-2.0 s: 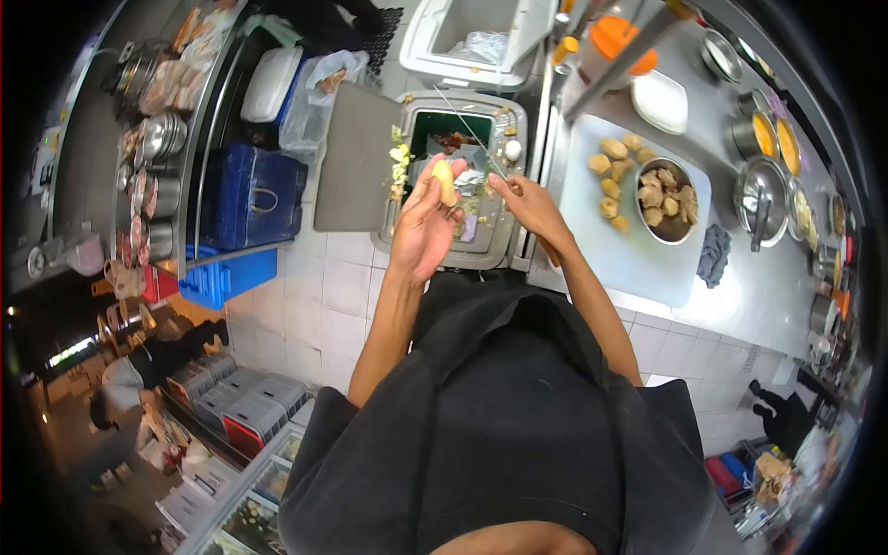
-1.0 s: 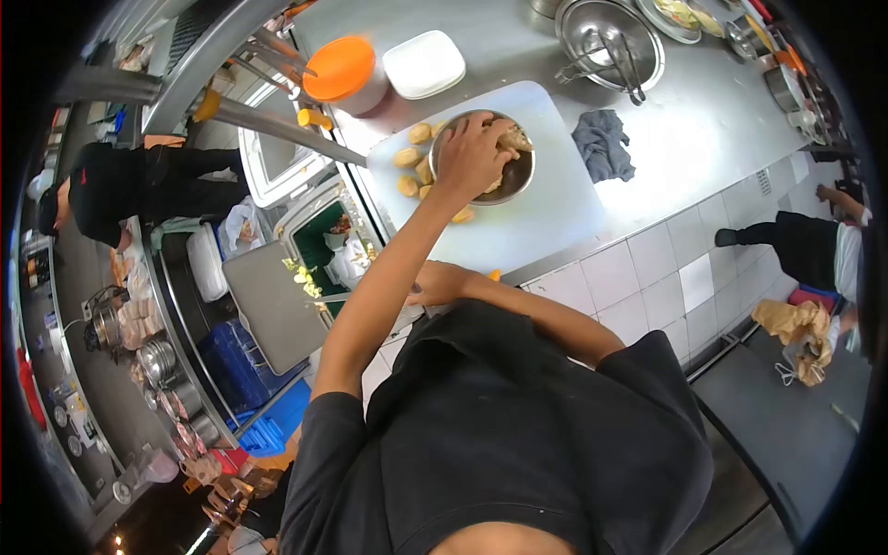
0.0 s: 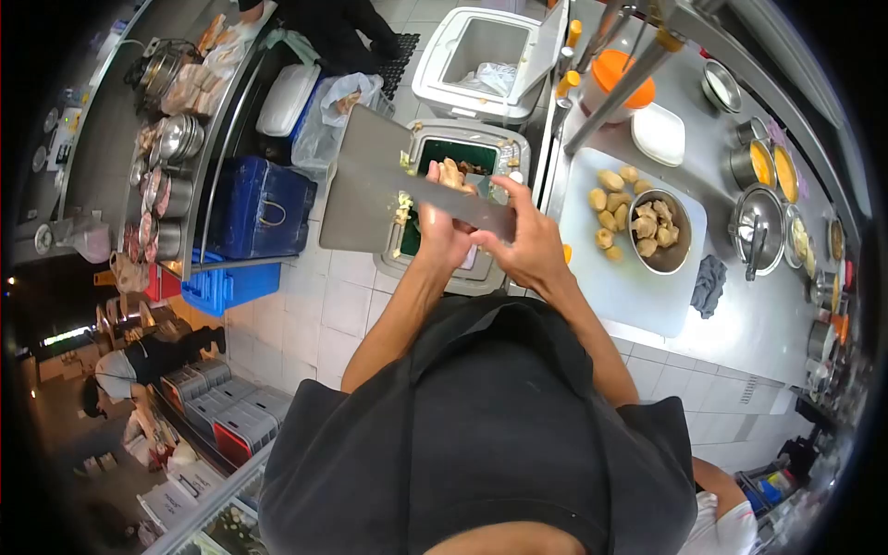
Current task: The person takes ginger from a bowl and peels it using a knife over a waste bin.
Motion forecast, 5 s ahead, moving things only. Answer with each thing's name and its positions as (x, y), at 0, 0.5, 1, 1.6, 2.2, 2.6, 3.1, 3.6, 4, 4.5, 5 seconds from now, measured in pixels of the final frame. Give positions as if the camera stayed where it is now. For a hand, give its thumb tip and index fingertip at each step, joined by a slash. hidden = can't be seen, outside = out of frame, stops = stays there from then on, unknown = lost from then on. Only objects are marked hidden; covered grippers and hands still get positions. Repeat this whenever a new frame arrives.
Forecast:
long knife with orange-yellow handle: (458, 204) (408, 222) (415, 221) (417, 234) (406, 231) (392, 220) (369, 182) (446, 139) (386, 213) (393, 237) (387, 230)
knobby ginger piece with brown skin: (451, 173) (435, 180) (444, 179) (442, 183) (429, 182) (419, 174) (405, 162) (419, 192) (413, 191) (423, 199) (422, 194)
left hand: (428, 159)/(459, 173) (411, 165)/(439, 167) (413, 163)/(463, 158) (414, 166)/(458, 166) (407, 164)/(434, 172) (394, 164)/(423, 160) (386, 160)/(413, 149) (393, 164)/(430, 174) (402, 191)/(420, 189) (430, 206)/(435, 197) (413, 192)/(428, 198)
right hand: (474, 226)/(503, 182) (427, 244)/(438, 158) (433, 240)/(442, 145) (431, 250)/(441, 157) (423, 246)/(435, 161) (414, 236)/(431, 162) (395, 209)/(421, 151) (435, 142)/(455, 113) (406, 233)/(424, 157) (411, 252)/(417, 169) (406, 244)/(418, 170)

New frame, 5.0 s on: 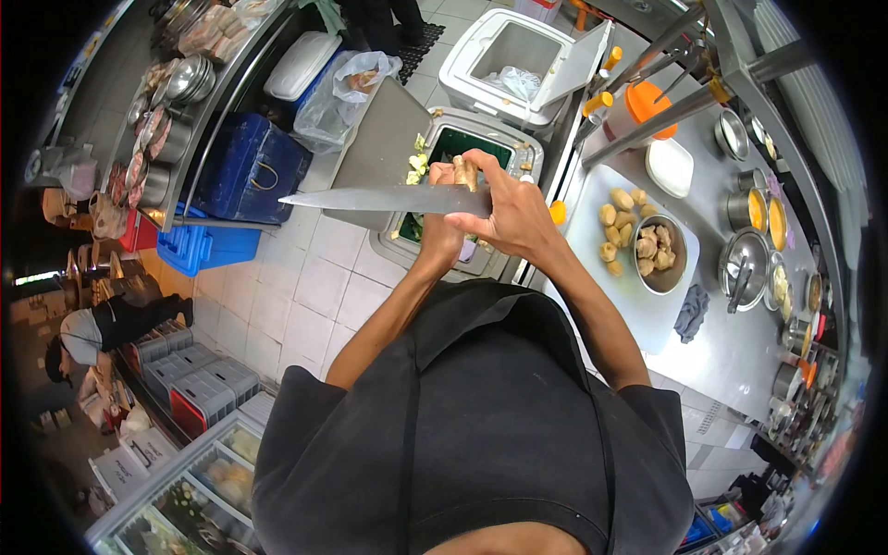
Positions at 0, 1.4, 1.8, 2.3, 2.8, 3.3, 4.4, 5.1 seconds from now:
long knife with orange-yellow handle: (427, 200) (412, 149) (463, 152) (422, 200) (422, 195) (420, 197) (437, 146) (469, 154)
knobby ginger piece with brown skin: (462, 173) (442, 158) (434, 177) (458, 176) (461, 175) (463, 176) (446, 189) (430, 199)
left hand: (456, 168)/(466, 178) (428, 154)/(432, 160) (423, 155)/(447, 161) (459, 183)/(456, 172) (457, 180)/(455, 182) (458, 181)/(457, 184) (428, 169)/(443, 184) (426, 175)/(437, 170)
right hand: (446, 218)/(470, 147) (430, 166)/(455, 149) (469, 141)/(479, 142) (441, 221)/(461, 138) (442, 214)/(462, 151) (443, 213)/(465, 154) (449, 158)/(446, 170) (479, 147)/(483, 165)

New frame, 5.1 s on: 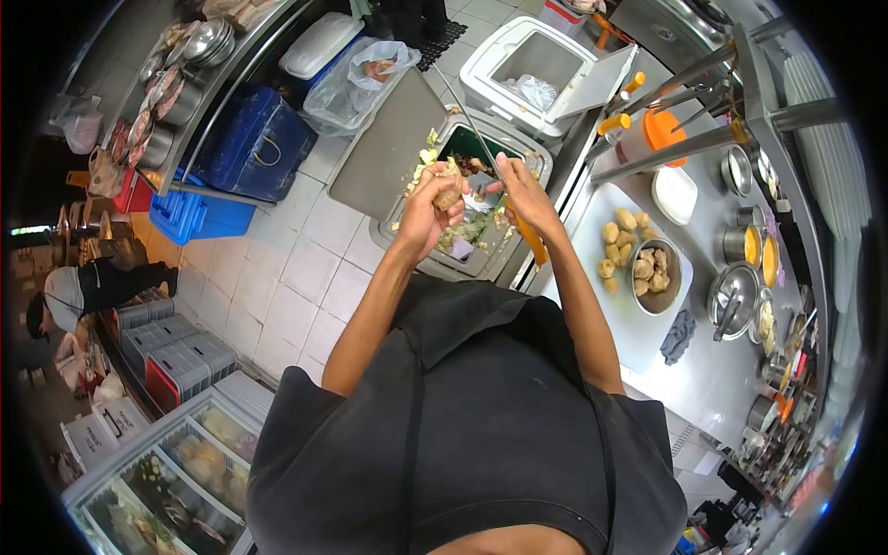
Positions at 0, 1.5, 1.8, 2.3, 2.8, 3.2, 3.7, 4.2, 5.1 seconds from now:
long knife with orange-yellow handle: (488, 155) (423, 212) (419, 201) (424, 190) (427, 186) (432, 172) (472, 130) (483, 149) (444, 197)
knobby ginger piece with brown skin: (447, 194) (457, 181) (460, 178) (469, 174) (471, 173) (475, 172) (477, 194) (460, 190) (479, 184)
left hand: (447, 170)/(457, 166) (459, 182)/(464, 164) (446, 166)/(466, 166) (458, 168)/(473, 169) (457, 165)/(476, 166) (462, 162)/(479, 170) (459, 162)/(484, 174) (444, 155)/(476, 170) (469, 174)/(476, 173)
right hand: (501, 150)/(500, 168) (443, 230)/(468, 146) (441, 219)/(466, 152) (447, 213)/(473, 151) (450, 208)/(475, 150) (456, 193)/(477, 149) (473, 152)/(479, 163) (493, 152)/(508, 161) (460, 218)/(484, 163)

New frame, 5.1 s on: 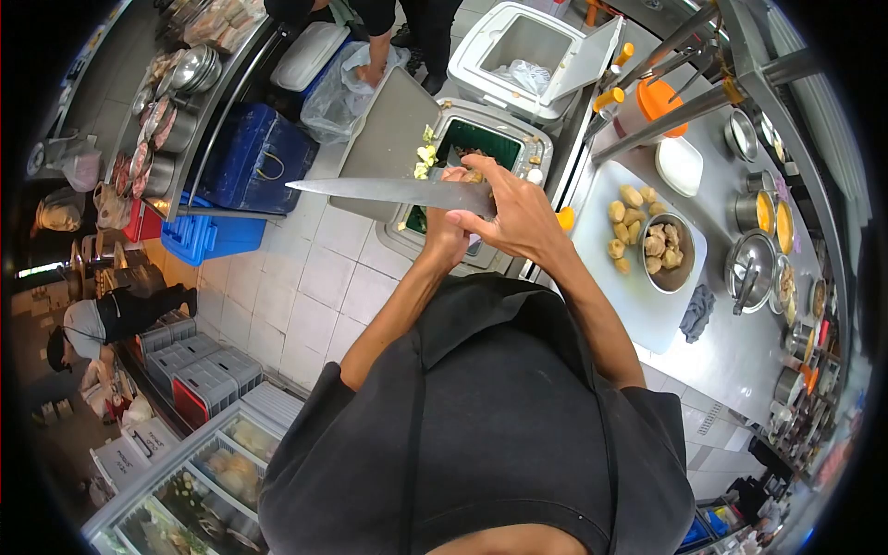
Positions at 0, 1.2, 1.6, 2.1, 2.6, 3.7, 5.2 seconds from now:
long knife with orange-yellow handle: (433, 194) (439, 146) (439, 149) (467, 128) (491, 130) (410, 208) (407, 199)
knobby ginger piece with brown skin: (470, 176) (461, 168) (454, 199) (440, 175) (407, 174) (430, 171) (430, 168)
left hand: (458, 168)/(467, 166) (453, 160)/(442, 153) (438, 158)/(447, 162) (431, 148)/(460, 159) (394, 148)/(413, 156) (394, 150)/(442, 155) (389, 147)/(444, 155)
right hand: (450, 214)/(470, 155) (447, 164)/(471, 167) (443, 161)/(462, 165) (471, 141)/(459, 162) (482, 151)/(473, 165) (424, 231)/(444, 150) (426, 224)/(446, 156)

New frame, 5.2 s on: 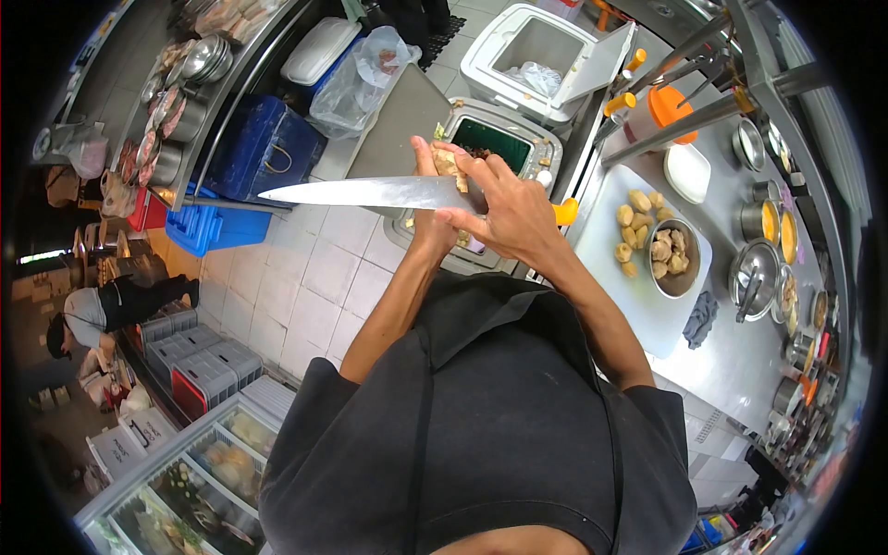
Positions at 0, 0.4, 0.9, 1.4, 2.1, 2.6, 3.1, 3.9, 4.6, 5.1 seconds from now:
long knife with orange-yellow handle: (422, 193) (426, 197) (429, 193) (427, 140) (427, 216) (426, 211) (423, 213) (425, 204) (431, 210) (434, 208)
knobby ginger piece with brown skin: (445, 164) (446, 163) (450, 159) (463, 188) (443, 172) (449, 173) (453, 173) (456, 165) (463, 170) (469, 173)
left hand: (405, 140)/(459, 151) (413, 141)/(466, 153) (428, 131)/(475, 151) (444, 139)/(476, 167) (420, 149)/(449, 160) (425, 148)/(460, 158) (427, 145)/(461, 155) (421, 136)/(463, 151) (438, 134)/(469, 154) (446, 132)/(472, 158)
right hand: (441, 219)/(462, 152) (444, 215)/(461, 147) (447, 211)/(459, 140) (457, 177)/(470, 130) (443, 231)/(453, 163) (445, 228)/(456, 159) (441, 231)/(453, 155) (448, 223)/(460, 133) (454, 226)/(463, 138) (454, 226)/(468, 147)

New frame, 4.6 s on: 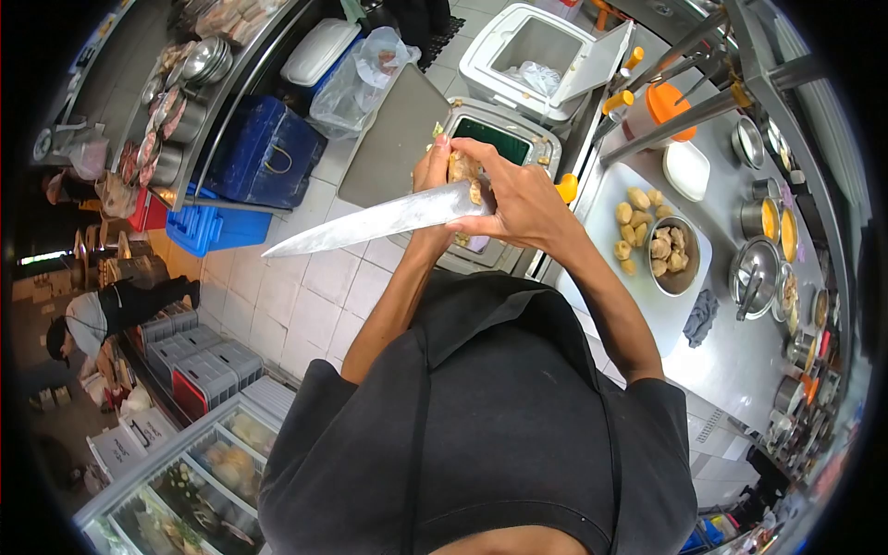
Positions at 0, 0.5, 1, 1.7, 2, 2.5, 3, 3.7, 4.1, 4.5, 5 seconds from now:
long knife with orange-yellow handle: (427, 207) (430, 205) (431, 142) (411, 204) (412, 206) (412, 206) (417, 188) (428, 195) (427, 189) (426, 180) (422, 175)
left hand: (434, 131)/(465, 151) (442, 129)/(469, 155) (435, 147)/(463, 162) (476, 161)/(450, 144) (477, 163)/(447, 145) (457, 158)/(449, 155) (448, 154)/(460, 163) (422, 149)/(458, 144) (431, 150)/(459, 148) (439, 151)/(462, 157) (446, 163)/(460, 163)
right hand: (450, 223)/(459, 135) (450, 222)/(464, 144) (462, 173)/(487, 109) (431, 227)/(451, 131) (433, 227)/(450, 132) (436, 227)/(451, 141) (442, 209)/(463, 138) (449, 210)/(470, 133) (448, 213)/(459, 129) (453, 203)/(464, 139) (453, 196)/(464, 144)

